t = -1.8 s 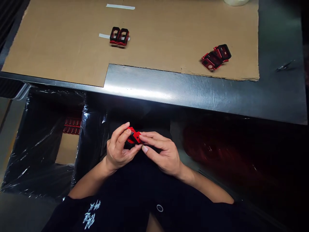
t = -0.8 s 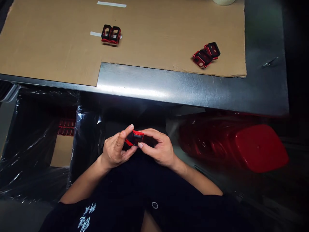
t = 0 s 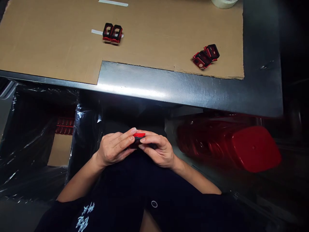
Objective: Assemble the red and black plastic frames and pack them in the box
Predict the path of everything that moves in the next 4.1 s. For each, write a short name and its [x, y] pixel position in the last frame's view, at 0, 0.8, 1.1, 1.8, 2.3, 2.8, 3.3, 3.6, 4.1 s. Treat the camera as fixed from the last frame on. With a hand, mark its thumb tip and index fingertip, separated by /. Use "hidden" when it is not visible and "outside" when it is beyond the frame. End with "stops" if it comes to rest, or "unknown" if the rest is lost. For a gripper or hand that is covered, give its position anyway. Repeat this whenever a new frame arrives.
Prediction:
red and black plastic frame: [139, 138] [140, 138] [139, 138] [139, 136] [137, 136] [128, 136] [128, 138] [118, 140] hidden
left hand: [135, 146]/[136, 136] [131, 143]/[134, 143] [129, 142]/[132, 144] [138, 146]/[133, 134] [141, 148]/[130, 121] [132, 152]/[124, 123] [132, 157]/[121, 127] [122, 159]/[110, 129] unknown
right hand: [141, 146]/[137, 142] [138, 145]/[142, 135] [142, 141]/[136, 129] [144, 140]/[135, 130] [140, 130]/[135, 132] [140, 129]/[136, 131] [133, 139]/[132, 136] [124, 141]/[125, 137] [122, 130]/[127, 128]

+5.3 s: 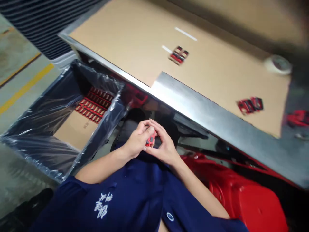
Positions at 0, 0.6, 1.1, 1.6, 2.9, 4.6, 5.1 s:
red and black plastic frame: [151, 139] [171, 150] [169, 149] [168, 147] [172, 153] hidden hidden
left hand: [157, 127]/[153, 124] [167, 139]/[164, 141] [169, 156]/[166, 143] [166, 155]/[166, 136] [172, 163]/[180, 141] unknown
right hand: [141, 147]/[147, 123] [163, 158]/[173, 137] [164, 155]/[175, 139] [173, 158]/[179, 142] [185, 137]/[171, 147] [157, 135]/[152, 136] [153, 134]/[152, 134]

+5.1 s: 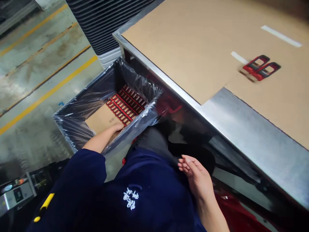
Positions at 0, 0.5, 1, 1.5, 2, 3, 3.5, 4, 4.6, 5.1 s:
red and black plastic frame: outside outside [219, 148] [189, 172] [190, 176] [189, 174] [191, 176] [189, 172] [187, 168] [188, 168]
red and black plastic frame: outside outside [205, 147] [174, 168] [172, 170] [170, 165] [171, 169] [172, 167] [170, 164] [170, 164]
right hand: [185, 158]/[182, 156] outside [243, 171]/outside [213, 206]/[229, 176] [202, 204]/[230, 182] [226, 210]/[225, 198] [238, 204]/[225, 199] [226, 200]/[222, 198] [216, 205]/[217, 192] [232, 201]/[223, 190]

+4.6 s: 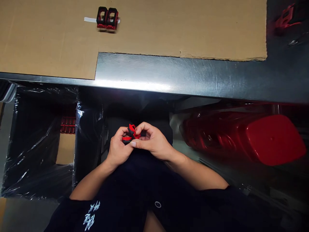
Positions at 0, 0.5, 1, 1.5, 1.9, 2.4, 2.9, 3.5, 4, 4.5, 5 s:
red and black plastic frame: [133, 131] [134, 131] [134, 135] [135, 131] [136, 133] [134, 131] [131, 132] [129, 130] [91, 136] [88, 143] hidden
red and black plastic frame: [127, 139] [125, 139] [128, 141] [126, 139] [125, 140] [123, 140] [123, 140] [104, 142] [85, 141] hidden hidden
left hand: [137, 139]/[133, 132] [138, 139]/[132, 132] [135, 139]/[134, 131] [137, 139]/[135, 132] [135, 142]/[134, 131] [136, 145]/[128, 119] [136, 142]/[124, 118] [123, 145]/[106, 119] [89, 140]/[85, 127] [84, 135]/[83, 136] [67, 133]/[70, 133]
right hand: [130, 147]/[137, 135] [135, 135]/[139, 131] [132, 144]/[140, 138] [131, 144]/[136, 132] [142, 133]/[137, 131] [136, 145]/[136, 143] [137, 144]/[133, 140] [132, 127]/[126, 129] [98, 134]/[101, 130] [132, 123]/[137, 121] [124, 128]/[128, 126]

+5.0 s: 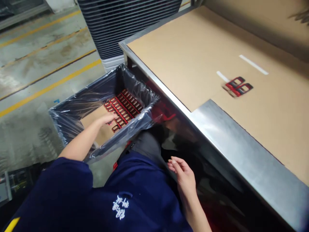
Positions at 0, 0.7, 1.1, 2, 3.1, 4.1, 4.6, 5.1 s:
red and black plastic frame: hidden [195, 178] [199, 184] [194, 181] [203, 193] [198, 190] [178, 178] [110, 119]
left hand: [122, 113]/[121, 114] [204, 163]/[203, 161] [201, 193]/[194, 172] [187, 198]/[201, 166] [186, 186]/[219, 199] [187, 192]/[221, 184] [173, 185]/[186, 171] [116, 118]/[113, 117]
right hand: [171, 159]/[171, 158] [183, 184]/[204, 168] [187, 187]/[211, 177] [187, 193]/[186, 191] [195, 196]/[203, 185] [199, 186]/[186, 174] [183, 176]/[176, 170] [178, 165]/[176, 163]

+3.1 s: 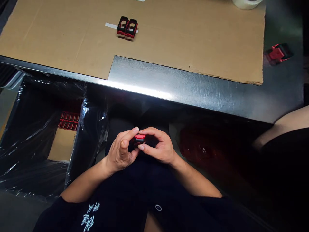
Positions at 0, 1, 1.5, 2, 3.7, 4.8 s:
red and black plastic frame: [140, 139] [139, 140] [128, 142] [70, 138] hidden hidden
red and black plastic frame: [132, 28] [132, 28] [132, 28] [132, 28] [120, 52] [148, 134]
red and black plastic frame: [123, 26] [123, 26] [123, 26] [123, 26] [114, 51] [133, 137]
left hand: [138, 143]/[126, 142] [139, 146]/[130, 127] [131, 150]/[131, 132] [74, 134]/[71, 135] unknown
right hand: [139, 146]/[138, 134] [141, 135]/[134, 134] [126, 139]/[127, 137] [131, 131]/[134, 129] [113, 65]/[112, 43] [143, 148]/[146, 119]

